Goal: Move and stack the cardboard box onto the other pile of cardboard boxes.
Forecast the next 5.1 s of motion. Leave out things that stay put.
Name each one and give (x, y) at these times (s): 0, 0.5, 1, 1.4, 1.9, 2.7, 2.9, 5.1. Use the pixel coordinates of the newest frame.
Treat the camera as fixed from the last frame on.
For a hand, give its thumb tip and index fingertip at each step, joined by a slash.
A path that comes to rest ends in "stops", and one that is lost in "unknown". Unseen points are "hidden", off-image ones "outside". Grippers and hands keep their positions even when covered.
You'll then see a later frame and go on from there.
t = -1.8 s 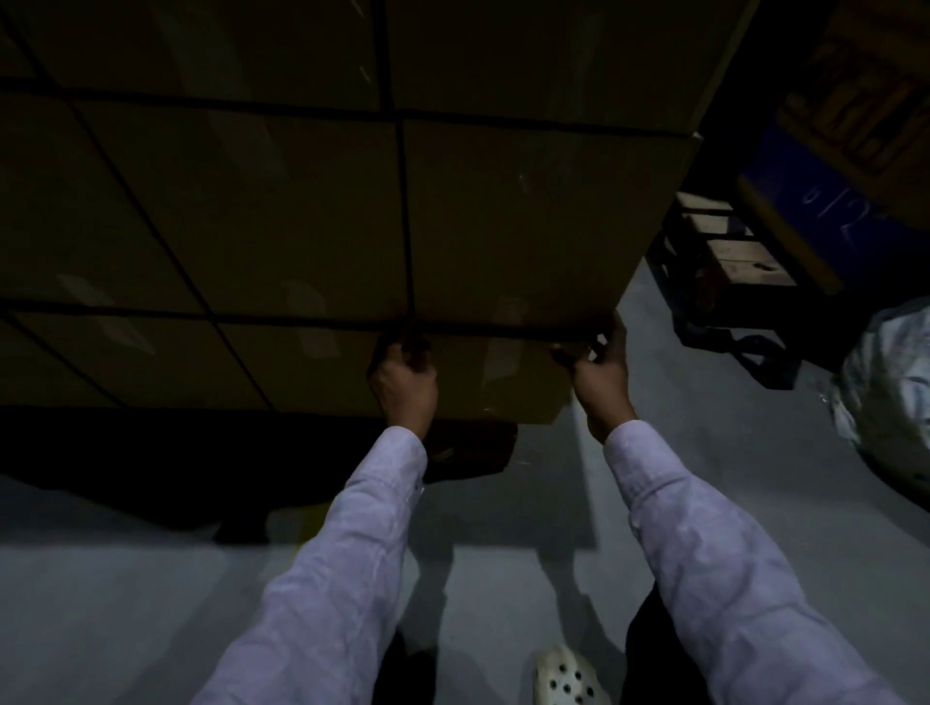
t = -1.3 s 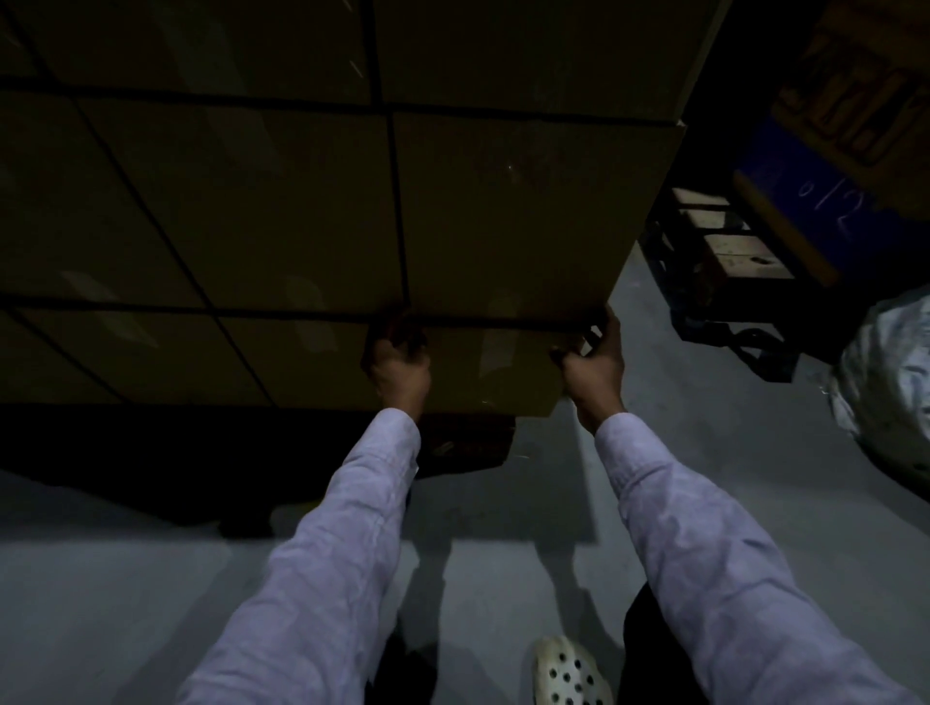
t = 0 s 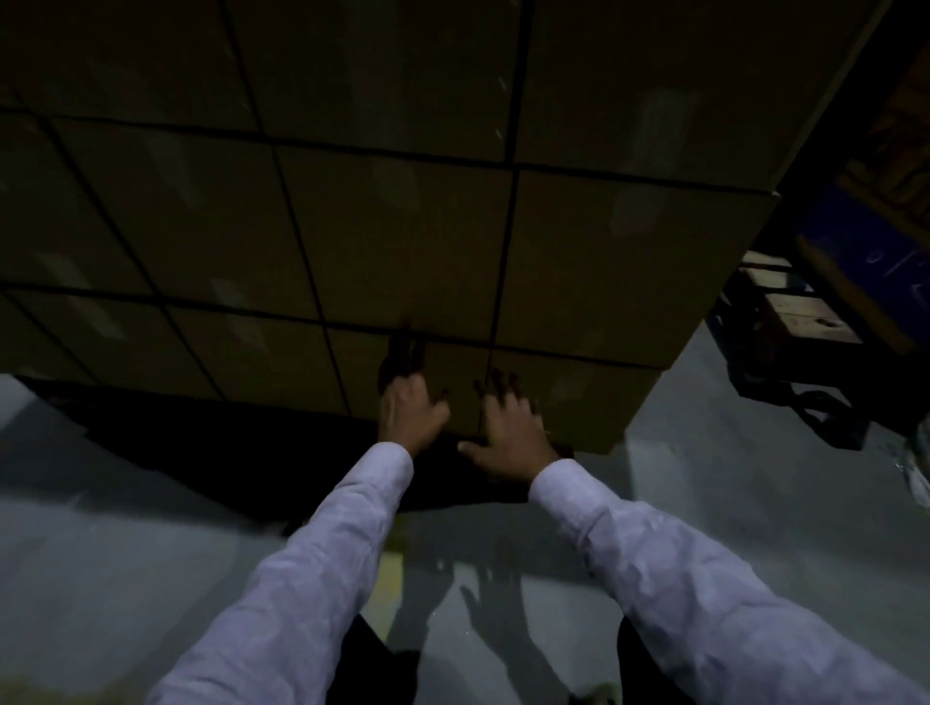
left hand: (445, 396)/(424, 388) (448, 407)/(422, 375) (449, 402)/(429, 377) (361, 431)/(335, 419) (337, 368)/(319, 372) (315, 336)/(293, 340) (324, 342)/(312, 346) (191, 361)/(162, 342)
right hand: (459, 439)/(481, 384) (453, 424)/(459, 383) (447, 413)/(440, 356) (409, 369)/(392, 325) (383, 391)/(394, 367) (476, 347)/(498, 332) (479, 350)/(504, 330) (181, 366)/(188, 348)

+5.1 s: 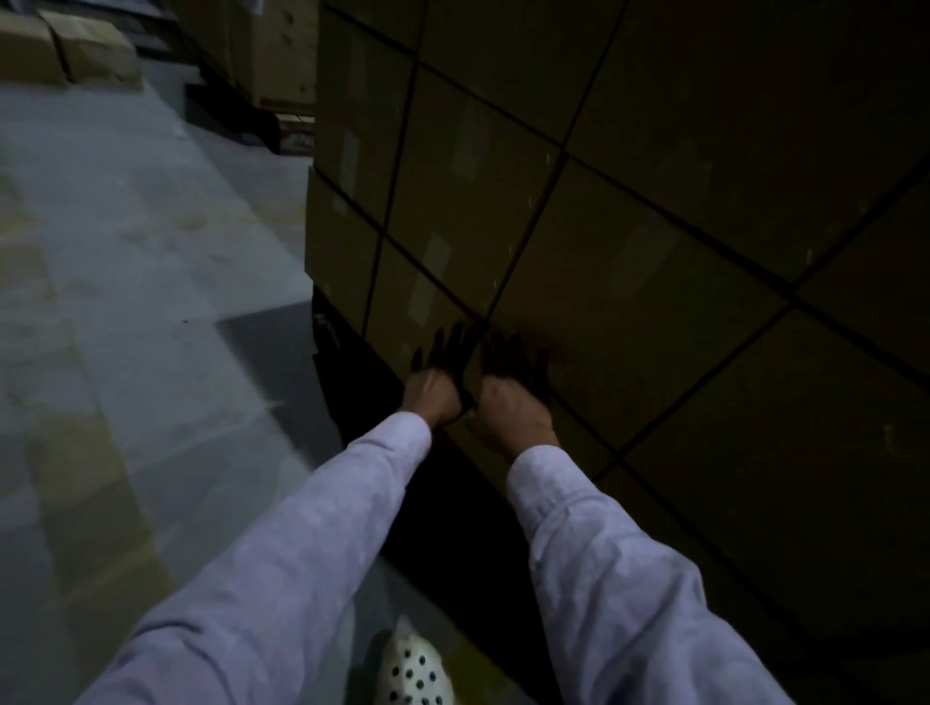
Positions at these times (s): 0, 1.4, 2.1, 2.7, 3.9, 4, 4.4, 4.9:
left hand: (462, 389)/(450, 354) outside outside outside (415, 74)/(421, 98) (420, 81)/(424, 109) (431, 99)/(437, 118) (439, 117)/(443, 143)
right hand: (472, 402)/(482, 386) outside outside outside (445, 122)/(464, 136) (455, 135)/(472, 147) (477, 146)/(500, 148) (457, 154)/(475, 167)

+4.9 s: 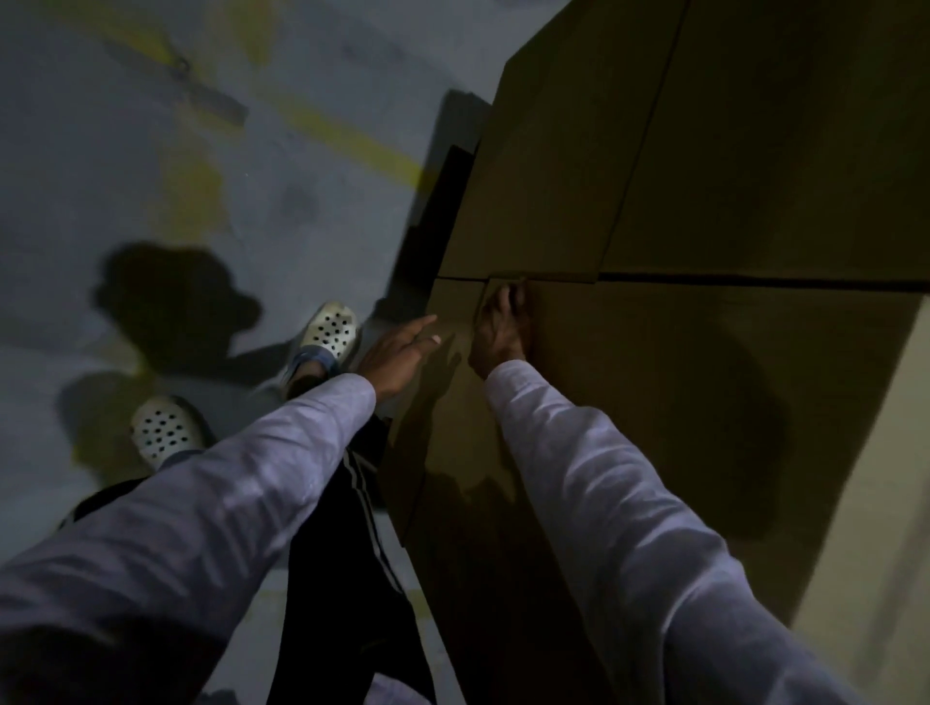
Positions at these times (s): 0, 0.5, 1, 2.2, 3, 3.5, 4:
taped brown cardboard box: (799, 458) (799, 458) (771, 470) (759, 458) hidden hidden (714, 529)
left hand: (439, 332)/(437, 313) (439, 330)/(439, 311) (502, 304)/(510, 293) (543, 295)/(545, 268) unknown
right hand: (478, 340)/(493, 304) (473, 332)/(491, 308) (509, 296)/(564, 276) (560, 294)/(583, 285) unknown

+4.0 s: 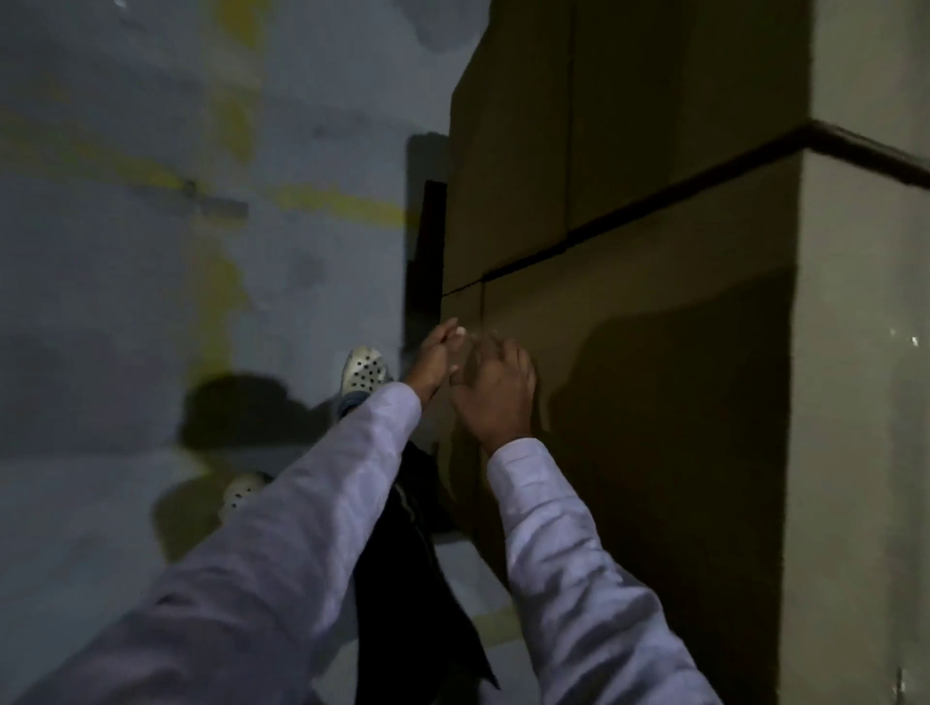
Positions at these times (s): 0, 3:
taped brown cardboard box: (748, 436) (694, 470)
left hand: (461, 339)/(459, 323) (542, 264)/(544, 265)
right hand: (457, 366)/(477, 337) (509, 598)/(530, 598)

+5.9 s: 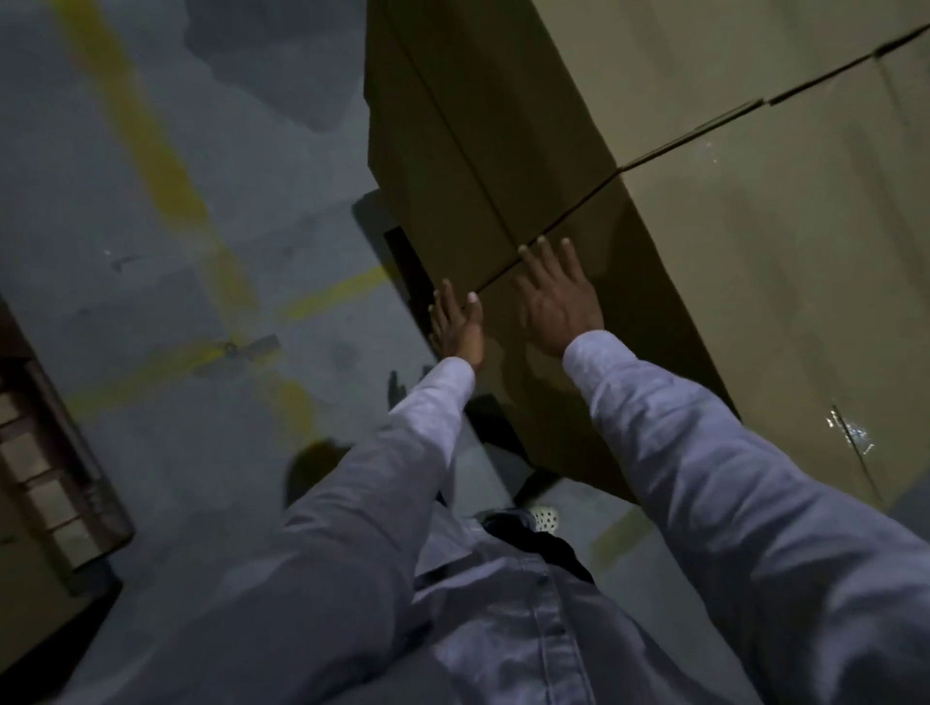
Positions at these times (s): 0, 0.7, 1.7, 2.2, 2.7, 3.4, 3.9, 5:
taped brown cardboard box: (741, 305) (741, 305) (741, 305) (741, 305) (741, 305) (741, 305) (741, 305) (740, 383)
taped brown cardboard box: (610, 65) (610, 65) outside outside outside outside outside outside
left hand: (470, 287)/(442, 277) (522, 208)/(510, 185) outside outside outside outside (533, 80)/(566, 8) (655, 223)/(610, 185)
right hand: (524, 308)/(522, 265) (588, 232)/(600, 156) (586, 183)/(660, 179) (564, 190)/(652, 191) (561, 186)/(653, 194) (552, 187)/(650, 187) (593, 286)/(678, 284) (795, 516)/(838, 559)

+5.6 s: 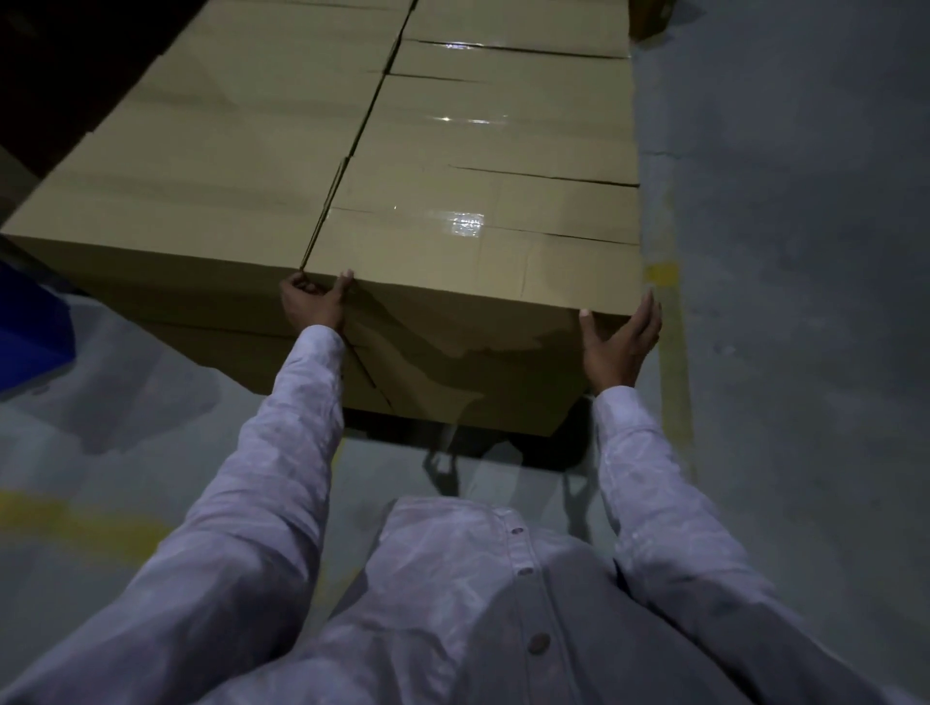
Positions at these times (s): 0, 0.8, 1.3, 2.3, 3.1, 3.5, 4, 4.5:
left hand: (352, 268)/(312, 271) (490, 340)/(446, 301) (546, 410)/(481, 367) (596, 261)/(548, 264) (361, 159)/(319, 165) (359, 165)/(322, 177) (421, 49)/(390, 53) (398, 45)/(376, 46)
right hand: (585, 309)/(647, 289) (552, 335)/(566, 287) (599, 374)/(604, 319) (596, 222)/(571, 198) (362, 142)/(342, 133) (370, 130)/(346, 120) (416, 21)/(399, 14) (407, 32)/(387, 31)

